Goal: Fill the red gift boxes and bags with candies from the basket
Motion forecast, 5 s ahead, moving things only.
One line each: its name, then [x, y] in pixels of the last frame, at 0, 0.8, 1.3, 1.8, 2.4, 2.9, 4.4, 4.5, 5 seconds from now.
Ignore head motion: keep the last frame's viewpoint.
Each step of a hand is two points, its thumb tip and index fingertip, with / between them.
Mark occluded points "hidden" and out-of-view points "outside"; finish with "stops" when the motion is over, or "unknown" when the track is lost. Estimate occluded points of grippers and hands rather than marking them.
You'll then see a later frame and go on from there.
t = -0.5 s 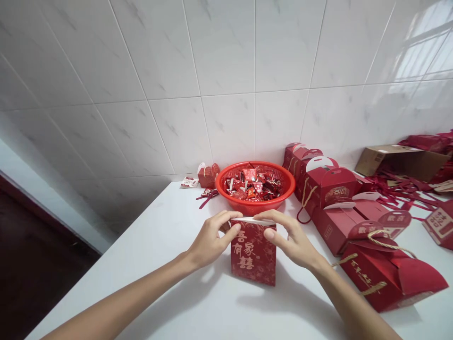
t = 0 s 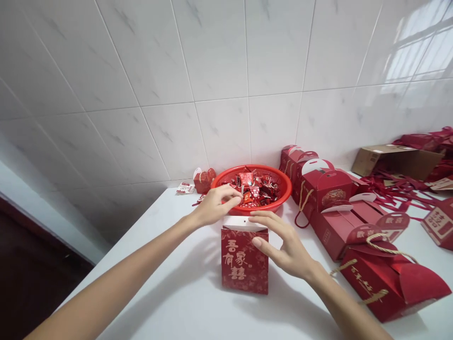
handful of red wrapped candies: hidden [246, 193] [258, 180] [282, 191] [284, 208] [281, 212] [285, 205] [283, 208] [277, 213]
dark red wrapped candy: hidden hidden hidden hidden hidden hidden [247, 188] [241, 202] hidden
left hand: [241, 198]/[244, 202] [243, 189]/[245, 191] [257, 175]/[254, 175] [281, 184]/[281, 181] [263, 197]/[268, 189] [264, 180]/[264, 174] [239, 182]/[247, 181] [231, 196]/[240, 195] [234, 223]/[246, 219]
right hand: [254, 239]/[247, 222] [271, 212]/[266, 214] [275, 207]/[275, 200] [285, 197]/[281, 193] [281, 201]/[276, 204] [281, 198]/[273, 203] [282, 206]/[279, 205] [281, 207]/[279, 206] [272, 213]/[272, 210]

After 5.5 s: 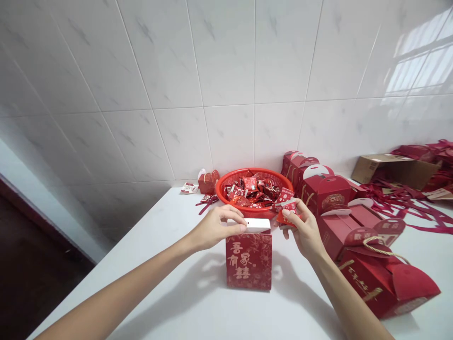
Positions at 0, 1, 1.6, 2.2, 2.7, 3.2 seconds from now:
red floral gift bag with gold characters: [248, 257] [248, 252] [248, 252] [248, 252] [247, 248] [252, 243]
handful of red wrapped candies: [285, 211] [254, 216] [256, 214] [249, 218] hidden hidden
left hand: [248, 229]/[248, 232] [245, 234]/[250, 219] [245, 233]/[249, 218] [246, 234]/[247, 218] [244, 225]/[246, 221] [239, 224]/[240, 202]
right hand: [282, 209]/[285, 206] [251, 207]/[261, 212] [252, 207]/[259, 209] [246, 211]/[247, 216] [262, 215]/[262, 203] [263, 224]/[265, 206]

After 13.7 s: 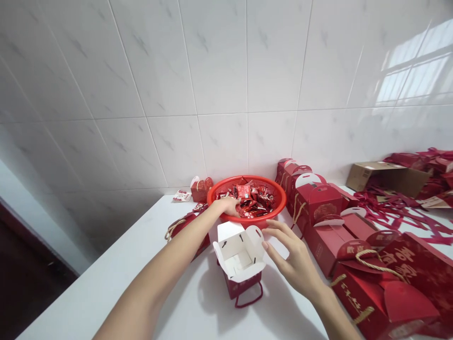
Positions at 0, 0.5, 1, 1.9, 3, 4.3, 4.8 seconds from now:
flat red candy packet: hidden hidden hidden hidden hidden [268, 214] [249, 224]
left hand: [239, 221]/[241, 211] [241, 191]/[239, 194] [237, 195]/[239, 190] [248, 217]/[251, 212] [259, 215]/[265, 208] [275, 221]/[278, 211] [270, 218]/[270, 215]
right hand: [266, 241]/[261, 235] [267, 241]/[262, 238] [267, 240]/[262, 238] [267, 240]/[261, 238] [265, 238]/[259, 240] [288, 220]/[287, 214] [289, 220]/[290, 216]

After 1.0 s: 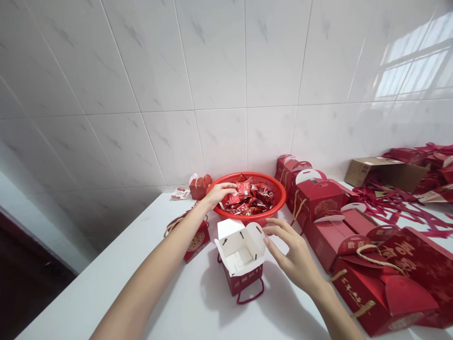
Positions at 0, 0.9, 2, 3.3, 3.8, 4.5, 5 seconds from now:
flat red candy packet: hidden hidden hidden [268, 211] [250, 222] [230, 262] [230, 262]
red candy packet with white pattern: hidden hidden hidden [285, 217] [285, 216] [248, 255] [242, 261]
left hand: [237, 192]/[238, 188] [248, 215]/[250, 210] [258, 213]/[265, 205] [276, 218]/[279, 208] [271, 216]/[271, 212] [226, 236]/[230, 239] [248, 208]/[253, 209]
right hand: [268, 238]/[263, 236] [268, 238]/[261, 235] [266, 236]/[260, 237] [290, 217]/[288, 211] [290, 217]/[291, 213] [252, 243]/[248, 232] [261, 240]/[257, 239]

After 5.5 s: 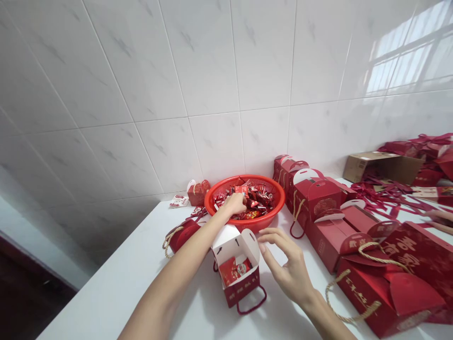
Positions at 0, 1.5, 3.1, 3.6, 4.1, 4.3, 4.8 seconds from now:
left hand: [242, 211]/[247, 209] [251, 219]/[255, 205] [253, 214]/[261, 214] [252, 214]/[261, 216] [252, 207]/[260, 206] [253, 200]/[257, 199] [249, 197]/[255, 190]

